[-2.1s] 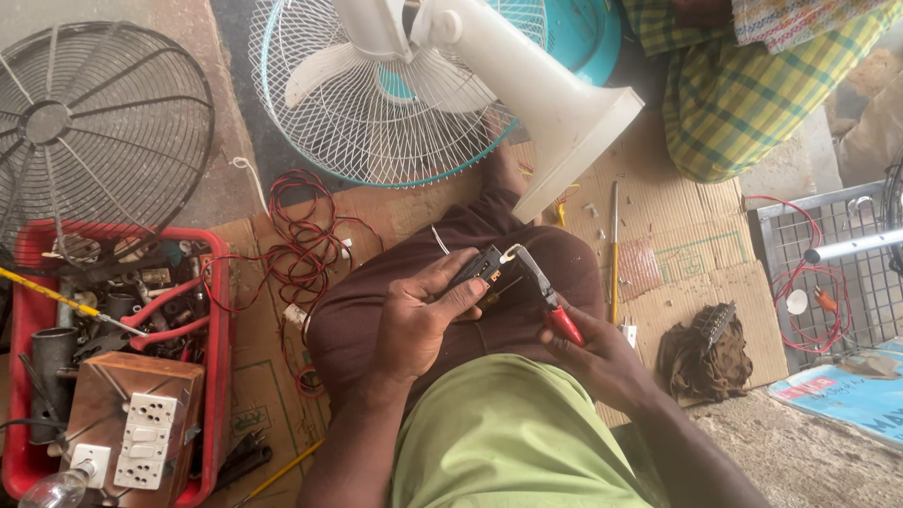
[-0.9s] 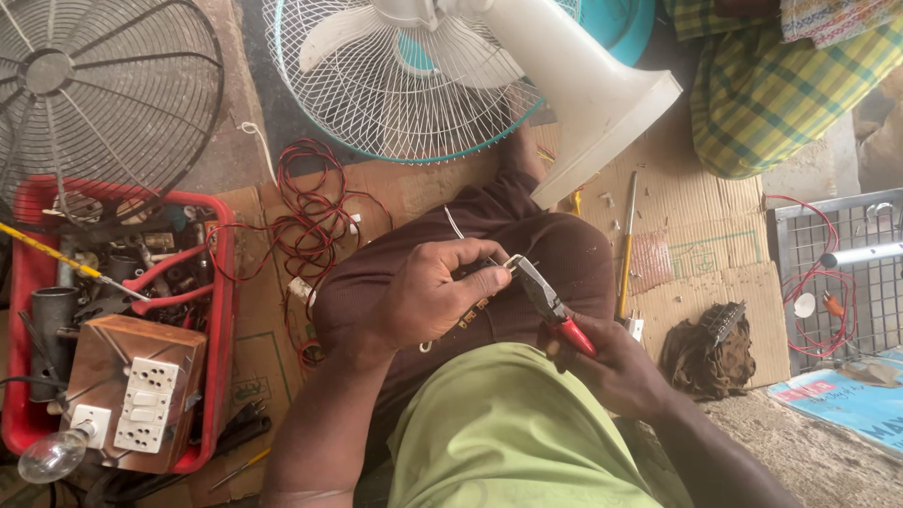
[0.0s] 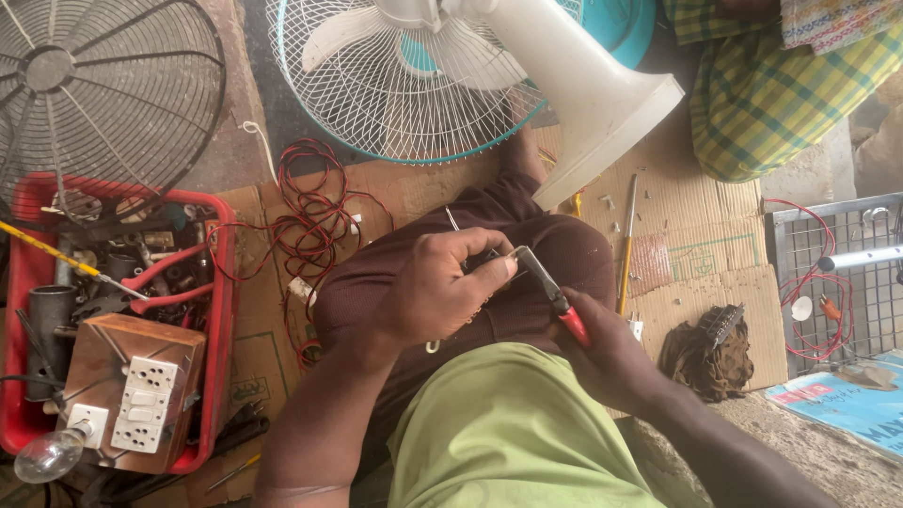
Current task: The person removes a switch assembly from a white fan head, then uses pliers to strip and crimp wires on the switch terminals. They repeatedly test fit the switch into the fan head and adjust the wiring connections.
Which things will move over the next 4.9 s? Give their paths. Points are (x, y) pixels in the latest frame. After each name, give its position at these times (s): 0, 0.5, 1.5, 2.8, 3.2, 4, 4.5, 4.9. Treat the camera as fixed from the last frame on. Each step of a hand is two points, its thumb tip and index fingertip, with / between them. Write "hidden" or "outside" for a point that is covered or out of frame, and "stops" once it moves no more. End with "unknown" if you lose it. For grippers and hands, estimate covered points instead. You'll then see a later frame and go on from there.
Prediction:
red-handled pliers: (559, 301) (559, 300) (553, 292) (550, 287) (549, 286) (543, 291) (565, 279) (574, 282)
push-button switch assembly: (477, 289) (475, 290) (483, 303) (479, 298) (477, 299) (473, 297) (488, 294) (482, 256)
left hand: (510, 264)/(514, 263) (507, 263)/(512, 264) (518, 281)/(519, 268) (516, 270)/(516, 264) (516, 268)/(518, 263) (510, 251)/(514, 267) (496, 259)/(518, 252) (501, 273)/(490, 241)
right hand: (553, 330)/(555, 307) (553, 336)/(554, 320) (543, 334)/(539, 302) (538, 332)/(532, 300) (536, 328)/(531, 317) (533, 324)/(527, 326) (557, 309)/(539, 299) (563, 321)/(564, 296)

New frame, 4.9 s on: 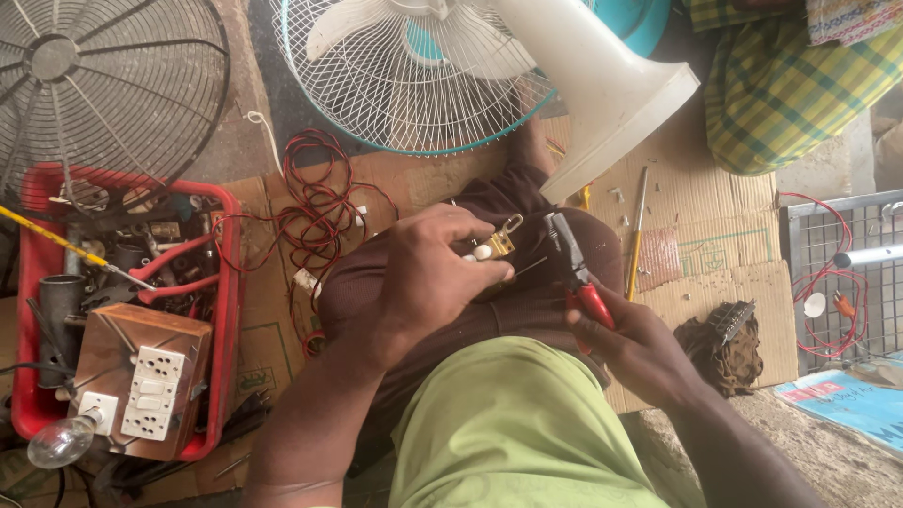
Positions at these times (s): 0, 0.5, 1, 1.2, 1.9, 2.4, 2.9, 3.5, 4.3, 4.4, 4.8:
red-handled pliers: (580, 277) (554, 275) (553, 274) (554, 274) (556, 277) (553, 282) (550, 281) (550, 283) (551, 267) (539, 267) (548, 251)
push-button switch assembly: (487, 250) (503, 260) (504, 262) (503, 262) (506, 262) (508, 263) (509, 259) (508, 257) (477, 244) (464, 242) (478, 220)
left hand: (506, 267)/(495, 235) (507, 267)/(505, 252) (506, 262)/(507, 251) (506, 263)/(509, 248) (505, 266)/(510, 249) (505, 266)/(511, 248) (504, 260)/(514, 245) (499, 264)/(509, 244) (460, 277)/(450, 236) (505, 295)/(505, 271) (560, 268)/(563, 271)
right hand: (568, 315)/(570, 290) (544, 315)/(545, 280) (541, 317)/(539, 277) (543, 315)/(537, 287) (545, 317)/(539, 302) (551, 316)/(536, 321) (545, 316)/(534, 318) (544, 318)/(537, 314) (536, 303)/(537, 288) (526, 305)/(535, 280) (518, 298)/(558, 277)

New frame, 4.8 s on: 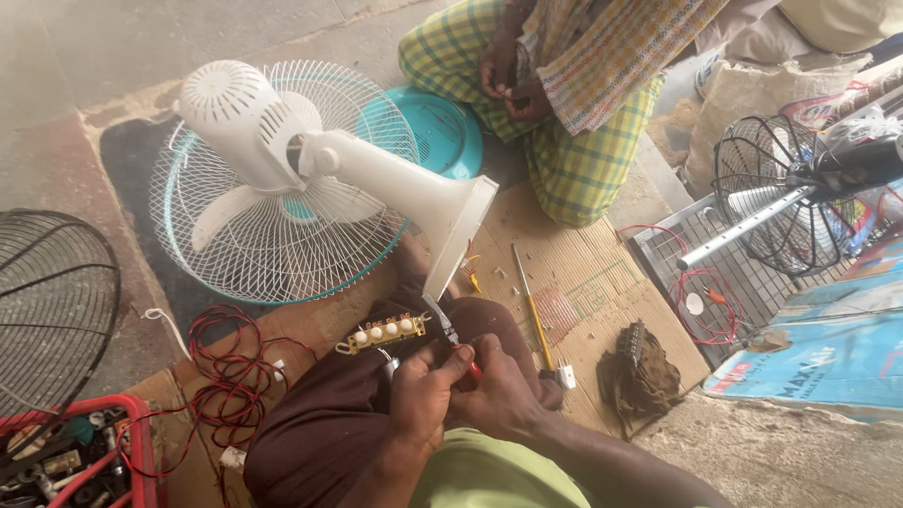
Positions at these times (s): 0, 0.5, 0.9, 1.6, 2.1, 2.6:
red-handled pliers: (453, 339) (469, 334) (494, 331) (528, 357) (524, 353) (518, 352)
push-button switch assembly: (384, 333) (397, 330) (428, 321) (477, 336) (471, 334) (467, 332)
left hand: (467, 350)/(471, 352) (483, 349)/(481, 351) (509, 349)/(504, 345) (560, 389)/(546, 374) (552, 378)/(547, 377) (548, 368)/(542, 371)
right hand: (442, 391)/(472, 358) (458, 386)/(461, 364) (481, 377)/(473, 363) (500, 376)/(495, 375) (480, 391)/(486, 386) (483, 369)/(488, 367)

